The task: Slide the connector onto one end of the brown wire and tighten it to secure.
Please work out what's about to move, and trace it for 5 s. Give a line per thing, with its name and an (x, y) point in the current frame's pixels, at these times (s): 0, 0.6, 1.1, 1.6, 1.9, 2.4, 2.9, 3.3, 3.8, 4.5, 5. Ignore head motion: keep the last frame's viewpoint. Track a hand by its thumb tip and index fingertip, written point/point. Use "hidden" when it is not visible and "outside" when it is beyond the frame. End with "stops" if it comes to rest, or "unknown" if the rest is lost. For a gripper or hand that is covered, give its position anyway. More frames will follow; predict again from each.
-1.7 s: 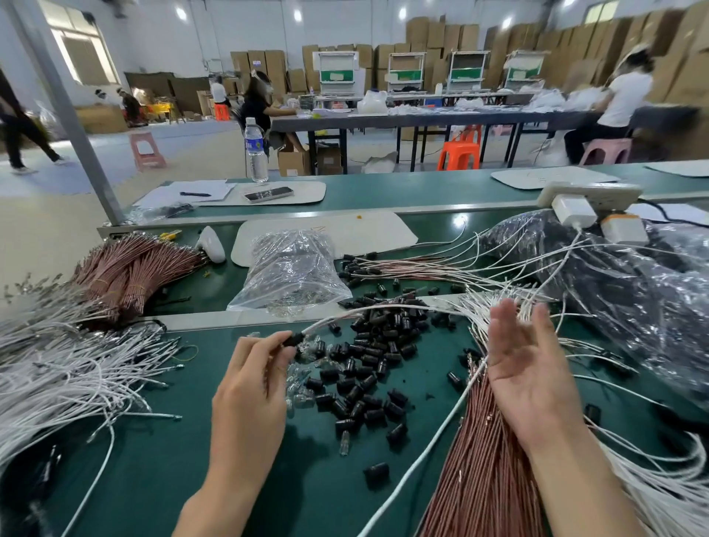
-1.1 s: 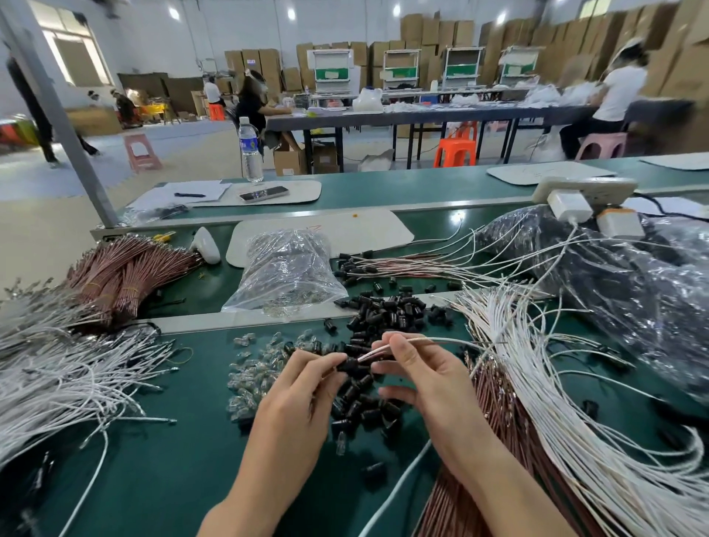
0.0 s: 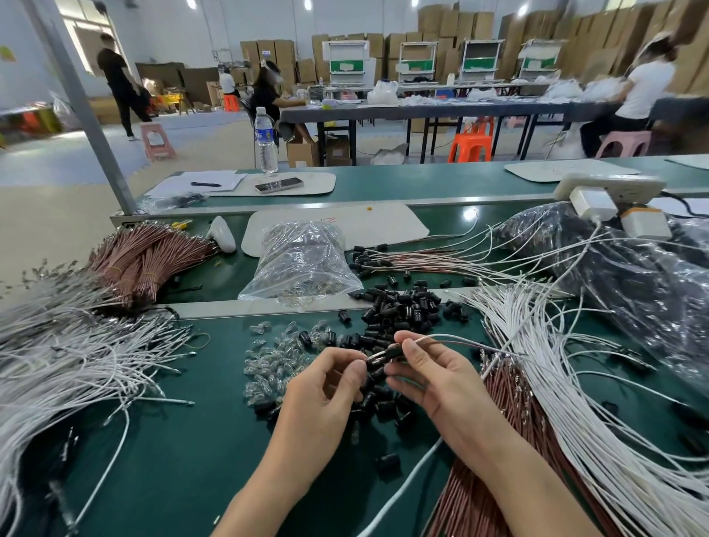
black connector with white and brown wires: (392, 353) (391, 356) (397, 351) (389, 355) (405, 346) (412, 344) (409, 348) (399, 353) (400, 352) (402, 348) (422, 338)
left hand: (362, 366)/(370, 362) (368, 371)/(377, 364) (363, 366)/(370, 364) (372, 368)/(377, 370) (369, 367)/(376, 371) (360, 363)/(371, 363) (359, 367)/(368, 368) (358, 375)/(363, 380) (360, 371)/(364, 379) (366, 367)/(373, 374) (318, 363)/(309, 344)
right hand: (405, 344)/(389, 336) (377, 368)/(375, 346) (384, 354)/(380, 342) (377, 362)/(371, 352) (390, 353)/(388, 340) (388, 356)/(392, 333) (382, 362)/(384, 339) (370, 370)/(376, 346) (371, 365)/(376, 345) (374, 361)/(375, 337) (394, 350)/(382, 349)

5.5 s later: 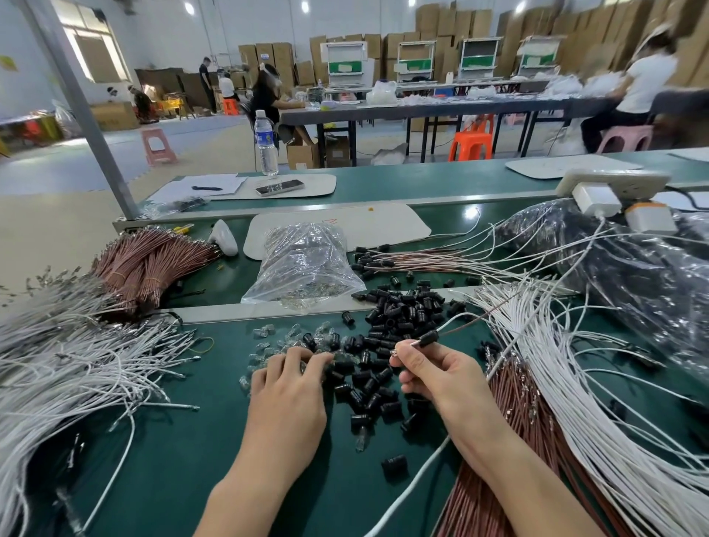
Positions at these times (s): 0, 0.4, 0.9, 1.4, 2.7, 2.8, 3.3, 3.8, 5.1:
black connector with white and brown wires: (428, 338) (429, 338) (431, 337) (427, 340) (424, 343) (424, 344) (421, 344) (413, 347) (383, 362)
small clear bulb: hidden hidden hidden (370, 355) (384, 362) (384, 361) (384, 361) (376, 363) (370, 366)
left hand: (309, 380)/(326, 349) (321, 367)/(330, 353) (329, 360)/(333, 365) (365, 365)/(371, 350) (379, 371)/(384, 357) (380, 371)/(382, 357) (380, 374)/(383, 355) (383, 375)/(381, 359) (375, 378)/(373, 366)
right hand: (400, 347)/(390, 341) (400, 345)/(389, 344) (402, 344)/(391, 341) (398, 347)/(388, 343) (397, 351)/(382, 350) (398, 352)/(382, 350) (395, 357)/(380, 356) (395, 349)/(375, 350) (393, 349)/(379, 358)

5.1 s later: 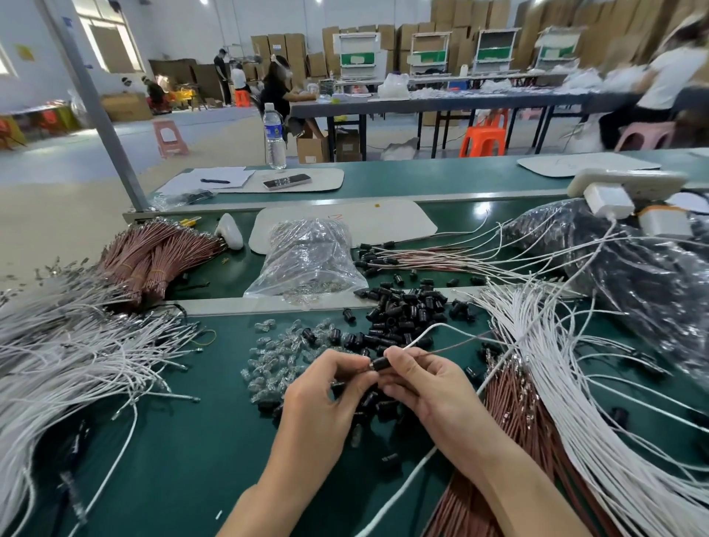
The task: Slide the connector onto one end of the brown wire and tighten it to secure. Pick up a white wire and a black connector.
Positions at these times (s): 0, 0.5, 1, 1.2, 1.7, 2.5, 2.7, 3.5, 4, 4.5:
black connector with white and brown wires: (381, 363) (383, 369) (381, 373) (375, 363) (369, 372) (355, 359) (355, 343) (403, 234) (391, 251) hidden
small clear bulb: (368, 367) (370, 375) (371, 377) hidden hidden hidden (331, 340) (375, 240) hidden hidden
left hand: (373, 378)/(371, 366) (371, 386)/(371, 372) (374, 389)/(375, 374) (362, 375)/(368, 361) (370, 364)/(356, 367) (346, 357)/(350, 380) (295, 342)/(318, 347) (369, 254)/(374, 248) (436, 312)/(426, 319) (530, 387)/(483, 395)
right hand: (391, 351)/(377, 359) (389, 356)/(377, 366) (386, 358)/(374, 367) (386, 352)/(377, 353) (383, 361)/(379, 361) (387, 349)/(373, 353) (431, 337)/(412, 331) (507, 205)/(483, 204) (500, 265)/(490, 267) (539, 297)/(522, 290)

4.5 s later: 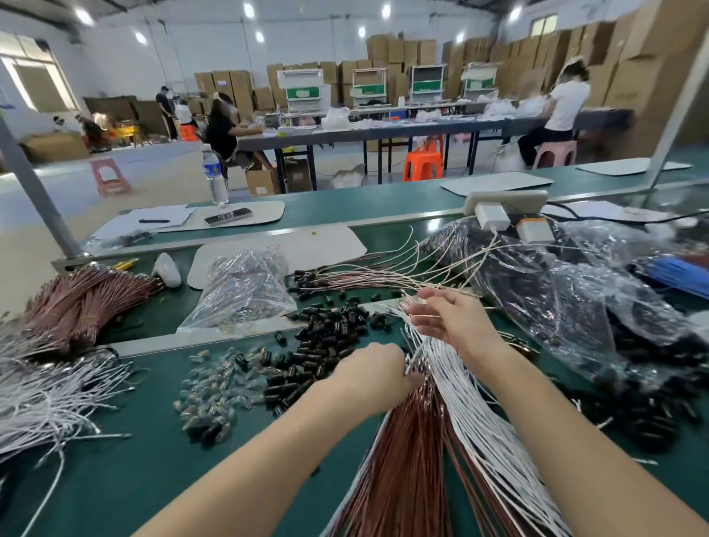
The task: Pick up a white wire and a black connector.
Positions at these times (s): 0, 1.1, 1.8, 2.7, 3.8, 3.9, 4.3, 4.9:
brown wire: hidden (250, 362) (237, 352) (243, 354) (347, 327) (386, 313) (491, 329) (499, 330)
black connector: hidden (346, 350) (326, 358) (310, 352) (313, 348) (346, 330) (463, 324) (465, 323)
left hand: (423, 376)/(385, 387) (215, 337)/(223, 341) (216, 350)/(218, 349) (225, 352)/(229, 351) (275, 362)/(285, 358) (271, 363)/(278, 364) (383, 313)/(383, 336) (410, 321)/(409, 324)
right hand: (430, 300)/(417, 296) (348, 356)/(338, 337) (330, 361)/(320, 349) (312, 357)/(314, 342) (317, 344)/(309, 335) (352, 329)/(343, 320) (479, 324)/(472, 313) (480, 322)/(472, 311)

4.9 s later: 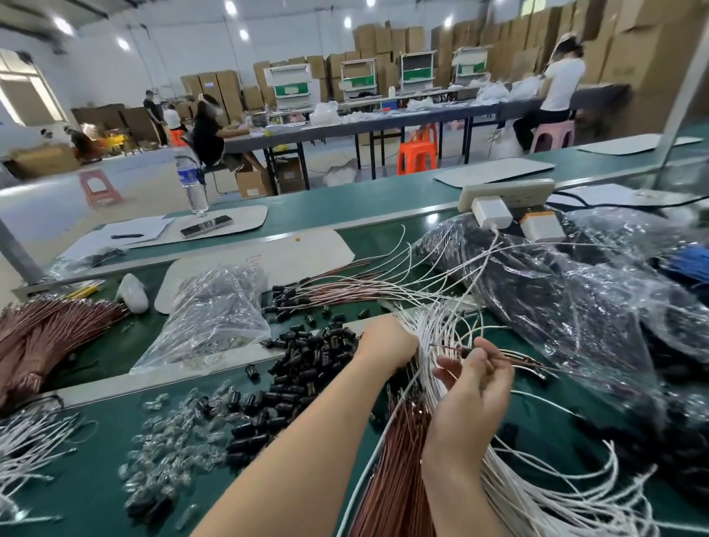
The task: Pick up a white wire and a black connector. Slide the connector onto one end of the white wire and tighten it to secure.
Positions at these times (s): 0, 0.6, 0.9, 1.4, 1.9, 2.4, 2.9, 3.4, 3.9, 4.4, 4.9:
brown wire: (510, 362) (477, 349) (407, 349) (402, 353) (385, 349) (374, 351) (354, 369) (348, 378) (337, 384) (342, 393) (304, 372)
black connector: (466, 353) (420, 353) (366, 365) (359, 370) (338, 374) (334, 375) (317, 384) (316, 389) (287, 411) (270, 419) (216, 403)
white wire: (423, 338) (233, 322) (225, 417) (196, 426) (169, 460) (166, 461) (151, 471) (153, 469) (159, 471) (164, 469) (299, 372)
left hand: (403, 343)/(401, 349) (104, 279)/(115, 279) (86, 433)/(98, 441) (280, 396)/(280, 376) (265, 430)/(270, 424) (267, 430)/(271, 424) (262, 432)/(263, 430) (263, 436)/(259, 441) (276, 441)/(284, 400) (269, 426)/(278, 401) (210, 417)/(216, 391)
right hand: (485, 351)/(474, 339) (435, 347)/(423, 338) (377, 362)/(363, 355) (371, 372)/(357, 354) (346, 373)/(333, 357) (338, 375)/(325, 354) (322, 385)/(313, 363) (320, 391)/(315, 372) (296, 408)/(284, 394) (286, 410)/(279, 399) (402, 345)/(394, 341)

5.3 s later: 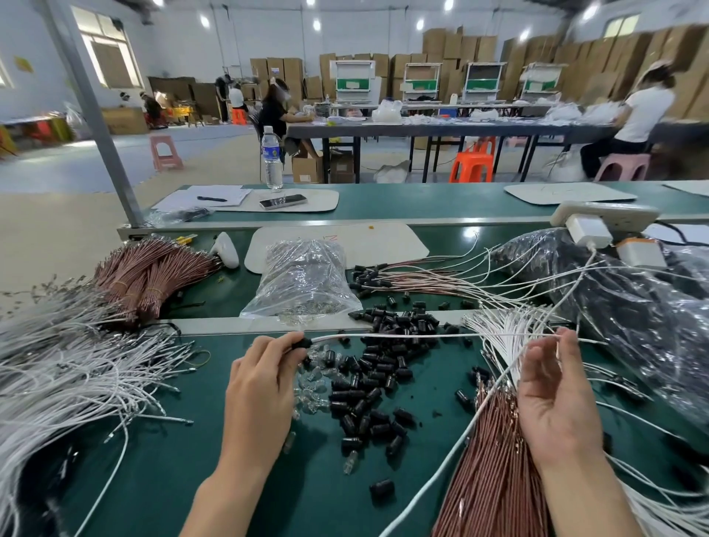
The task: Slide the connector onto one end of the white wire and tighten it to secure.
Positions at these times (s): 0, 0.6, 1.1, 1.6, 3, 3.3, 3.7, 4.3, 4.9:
brown wire: (388, 338) (460, 367) (452, 359) (453, 361) (461, 362) (463, 364) (465, 366) (465, 365) (467, 372)
black connector: (300, 344) (383, 378) (403, 371) (399, 372) (414, 367) (413, 369) stops
white wire: (449, 335) (486, 374) (477, 359) (473, 355) (475, 352) (476, 354) (475, 346) stops
left hand: (298, 354)/(302, 336) (380, 388)/(391, 366) (371, 386)/(384, 375) (363, 375)/(374, 361) (375, 378)/(387, 385) (373, 379)/(384, 392) (374, 383)/(382, 391) (379, 386)/(382, 399) (382, 386)/(387, 395)
right hand: (566, 335)/(552, 332) (405, 362)/(387, 356) (417, 360)/(398, 355) (412, 359)/(395, 354) (393, 376)/(390, 358) (391, 379)/(389, 358) (385, 386)/(383, 368) (387, 385)/(385, 362) (388, 378)/(379, 383)

